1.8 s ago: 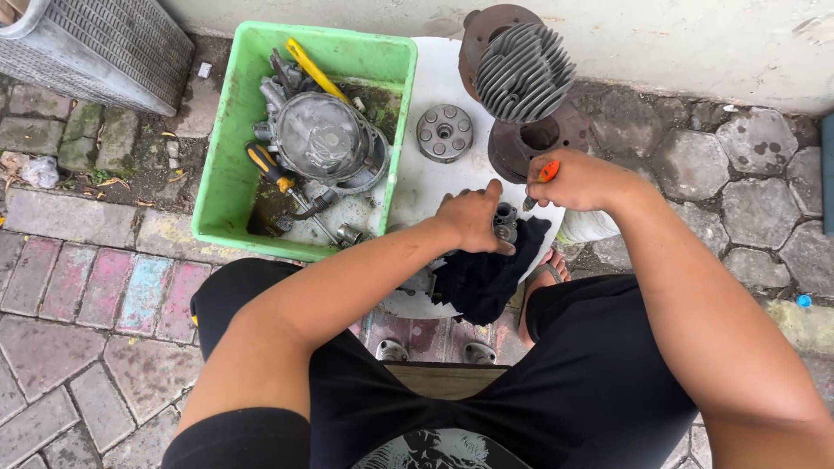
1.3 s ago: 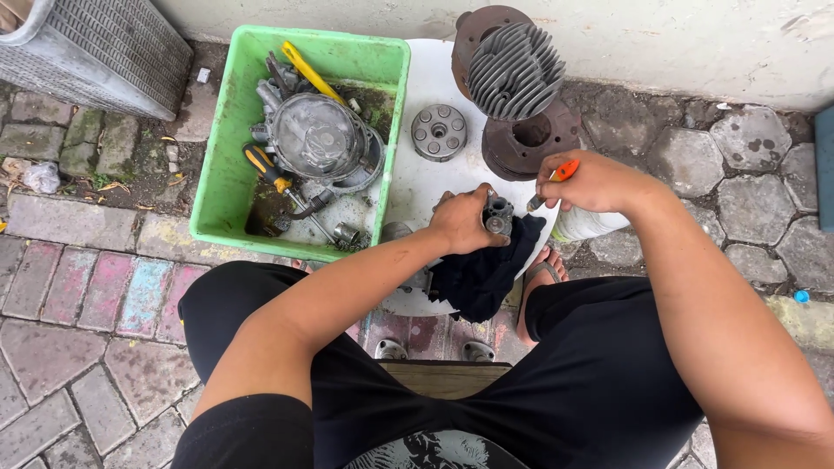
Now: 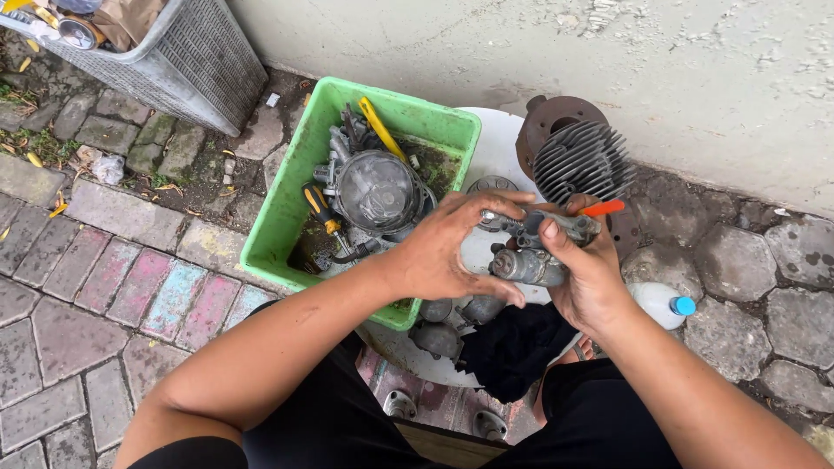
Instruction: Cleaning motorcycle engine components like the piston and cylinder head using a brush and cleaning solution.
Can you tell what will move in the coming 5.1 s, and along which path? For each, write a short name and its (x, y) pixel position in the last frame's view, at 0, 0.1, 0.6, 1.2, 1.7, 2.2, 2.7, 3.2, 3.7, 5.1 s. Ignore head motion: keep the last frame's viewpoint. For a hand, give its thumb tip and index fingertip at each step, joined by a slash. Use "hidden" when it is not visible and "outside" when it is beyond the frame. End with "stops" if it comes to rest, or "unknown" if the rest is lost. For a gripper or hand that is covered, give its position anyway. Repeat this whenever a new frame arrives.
grey metal carburetor body: (541, 250) (547, 238) (546, 231) (550, 246) (545, 236) (536, 202) (465, 213) (493, 245) (495, 267) (469, 245)
paintbrush with orange-tipped handle: (584, 212) (590, 202) (582, 192) (584, 202) (584, 199) (592, 189) (547, 201) (573, 214) (579, 227) (568, 225)
thin metal carburetor pin: hidden (501, 212) hidden hidden hidden (516, 174) (464, 174) hidden hidden (511, 243)
left hand: (520, 304)/(519, 217) (511, 251)/(508, 191) (505, 213)/(488, 213) (512, 224)/(523, 212) (512, 228)/(512, 221) (531, 230)/(523, 213) (492, 239)/(478, 201) (521, 284)/(493, 217) (518, 319)/(513, 236) (486, 281)/(477, 205)
right hand: (547, 223)/(569, 209) (546, 213)/(577, 202) (533, 210)/(577, 197) (544, 214)/(579, 217) (541, 204)/(576, 208) (555, 172)/(586, 190) (540, 249)/(534, 206) (529, 221)/(568, 209) (541, 244)/(575, 244) (527, 208)/(556, 229)

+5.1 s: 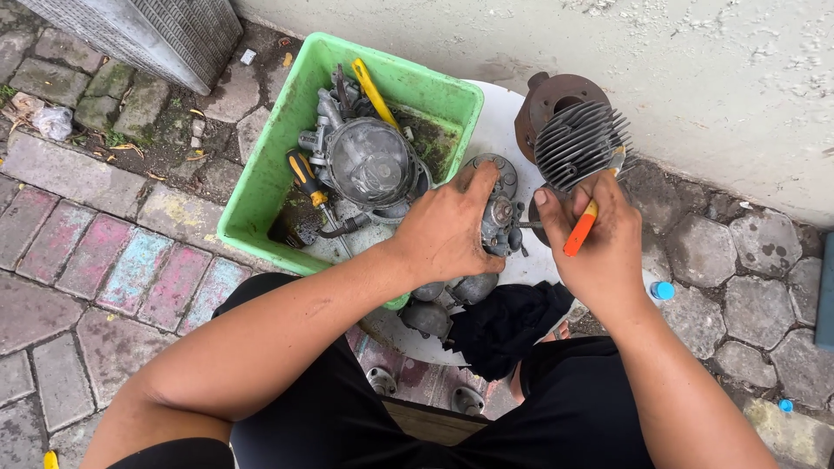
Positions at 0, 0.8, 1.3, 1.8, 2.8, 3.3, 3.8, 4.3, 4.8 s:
grey metal carburetor body: (499, 224) (495, 245) (519, 244) (511, 231) (520, 236) (483, 283) (479, 244) (505, 236) (482, 257)
paintbrush with orange-tipped handle: (593, 208) (594, 234) (621, 224) (640, 210) (629, 234) (790, 197) (715, 202) (634, 197) (620, 202)
thin metal carburetor pin: (530, 224) (521, 252) (535, 238) (554, 220) (629, 240) (669, 251) (596, 236) hidden hidden
left hand: (498, 263)/(492, 183) (489, 288)/(501, 200) (526, 292)/(515, 208) (527, 272)/(489, 199) (547, 284)/(496, 206) (466, 326)/(483, 251) (477, 282)/(477, 210) (496, 267)/(517, 203) (476, 316)/(504, 213)
right hand: (551, 188)/(580, 212) (541, 252)/(570, 260) (603, 208)/(612, 227) (645, 232)/(629, 209) (611, 222)/(615, 216) outside/(822, 247) (692, 215)/(699, 204) (603, 205)/(628, 185) (478, 203)/(485, 206)

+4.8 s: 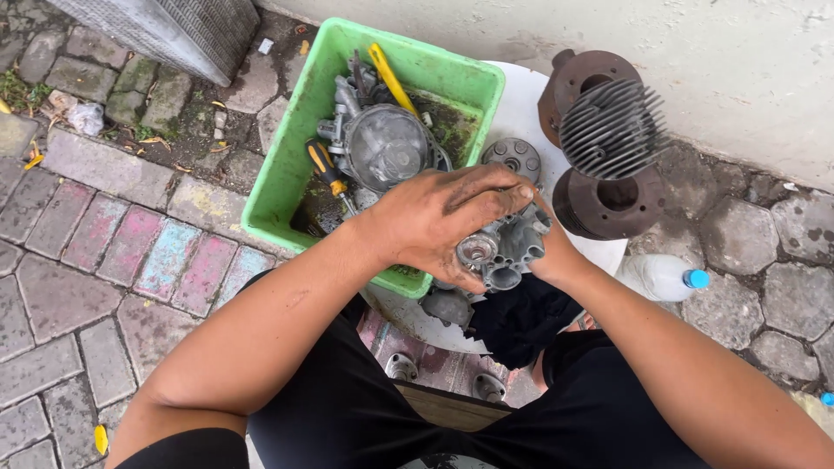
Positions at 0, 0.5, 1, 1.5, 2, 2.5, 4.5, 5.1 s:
grey metal carburetor body: (503, 245) (447, 192) (470, 212) (466, 187) (455, 196) (483, 183) (437, 163) (386, 138)
paintbrush with orange-tipped handle: (652, 185) (635, 191) (618, 198) (593, 226) (605, 201) (576, 212) (429, 249) (388, 219)
plastic bottle of soapy solution with blue cap: (655, 278) (655, 278) (655, 278) (655, 278) (655, 278) (655, 278) hidden (607, 299)
left hand: (497, 304)/(527, 198) (459, 250)/(457, 135) (481, 273)/(456, 166) (479, 242)/(455, 151) (485, 231)/(451, 180) (483, 180)/(502, 161) (450, 161)/(408, 128) (387, 104)/(359, 102)
right hand: (499, 187)/(506, 191) (478, 230)/(481, 220) (621, 184)/(595, 167) (571, 213)/(555, 224) (595, 184)/(566, 194) (552, 203)/(543, 184) unknown

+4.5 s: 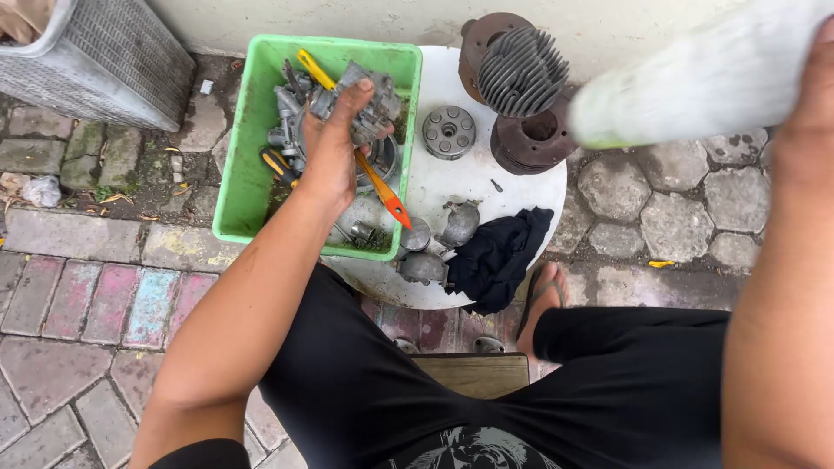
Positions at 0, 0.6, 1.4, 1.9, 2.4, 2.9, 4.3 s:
grey metal carburetor body: (361, 104) (318, 102) (333, 100) (321, 121) (346, 122) (366, 140) (381, 142)
paintbrush with orange-tipped handle: (375, 182) (337, 173) (346, 171) (340, 182) (356, 198) (382, 206) (362, 230)
plastic bottle of soapy solution with blue cap: hidden (507, 186) (609, 127) (482, 172) (530, 123) (518, 88) (573, 97)
left hand: (363, 86)/(334, 89) (307, 63)/(289, 82) (341, 74)/(302, 99) (345, 89)/(319, 99) (376, 124)/(339, 112) (384, 124)/(330, 137) (402, 158)/(359, 126)

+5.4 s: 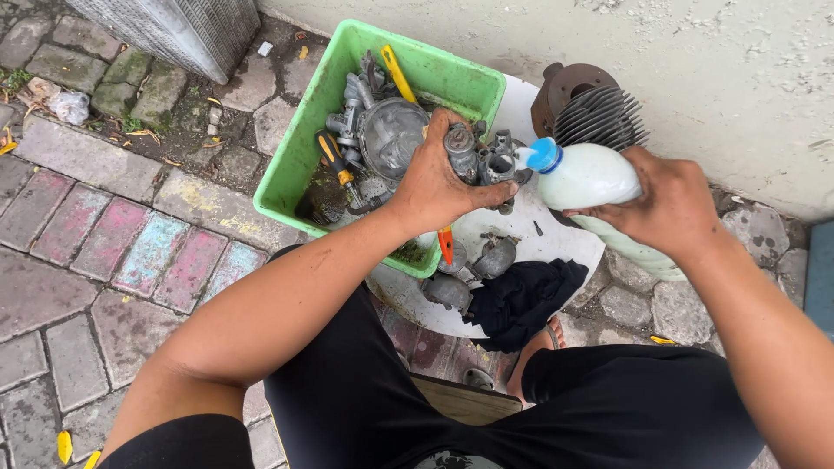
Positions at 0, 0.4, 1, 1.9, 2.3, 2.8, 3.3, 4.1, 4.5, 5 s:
grey metal carburetor body: (482, 159) (485, 145) (493, 169) (485, 158) (477, 152) (488, 175) (488, 187) (485, 192) (483, 197) (475, 170)
paintbrush with orange-tipped handle: (444, 240) (456, 220) (447, 225) (445, 221) (444, 221) (429, 227) (448, 129) (439, 136) (415, 160) (416, 232)
plastic bottle of soapy solution with blue cap: (619, 202) (603, 214) (599, 199) (603, 203) (583, 229) (604, 225) (603, 242) (587, 249) (593, 245) (596, 248)
left hand: (511, 188)/(471, 136) (515, 166)/(473, 122) (506, 207)/(491, 143) (500, 193)/(478, 131) (498, 179)/(467, 129) (497, 214)/(487, 144) (490, 229)/(494, 147) (481, 231)/(495, 152) (471, 232)/(496, 160) (489, 209)/(475, 133)
right hand: (580, 219)/(613, 162) (570, 229)/(593, 179) (568, 216)/(590, 172) (570, 219)/(595, 180) (561, 246)/(574, 205) (576, 241)/(592, 194) (572, 258)/(586, 209) (560, 262)/(578, 221) (560, 257)/(576, 212) (559, 258)/(571, 211)

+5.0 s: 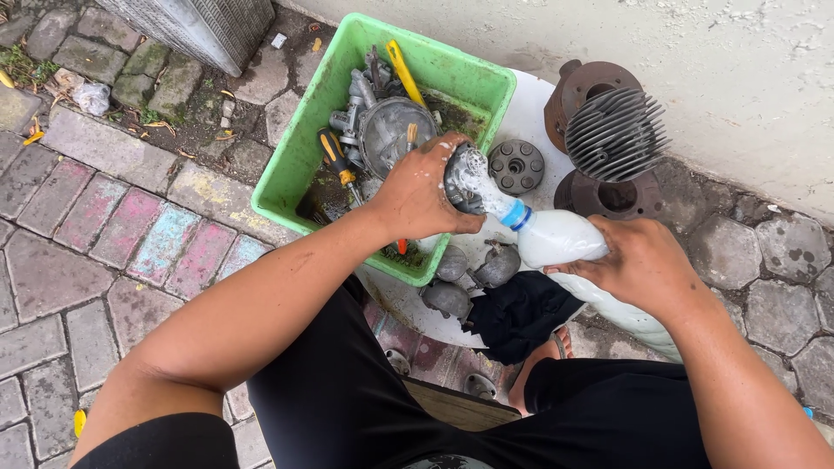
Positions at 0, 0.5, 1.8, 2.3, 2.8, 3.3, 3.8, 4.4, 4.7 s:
grey metal carburetor body: (467, 180) (475, 213) (474, 236) (474, 208) (467, 165) (476, 152) (474, 147) (519, 187) (523, 199)
paintbrush with orange-tipped handle: (403, 244) (440, 142) (446, 165) (438, 152) (462, 247) (489, 235) (477, 233) (487, 267) (491, 271)
plastic bottle of soapy solution with blue cap: (597, 267) (611, 260) (612, 256) (612, 262) (598, 271) (575, 255) (577, 250) (654, 281) (643, 286)
left hand: (480, 222)/(469, 139) (461, 250)/(495, 182) (452, 271)/(492, 206) (470, 252)/(481, 177) (493, 192)/(462, 157) (522, 156)/(467, 148) (490, 134)/(452, 147) (516, 165)/(528, 164) (533, 196)/(491, 178)
right hand: (556, 276)/(572, 225) (573, 269)/(587, 220) (576, 269)/(586, 216) (575, 270)/(586, 226) (564, 277)/(574, 229) (541, 252)/(568, 231) (559, 251)/(573, 225) (643, 276)/(670, 249) (635, 273)/(662, 281)

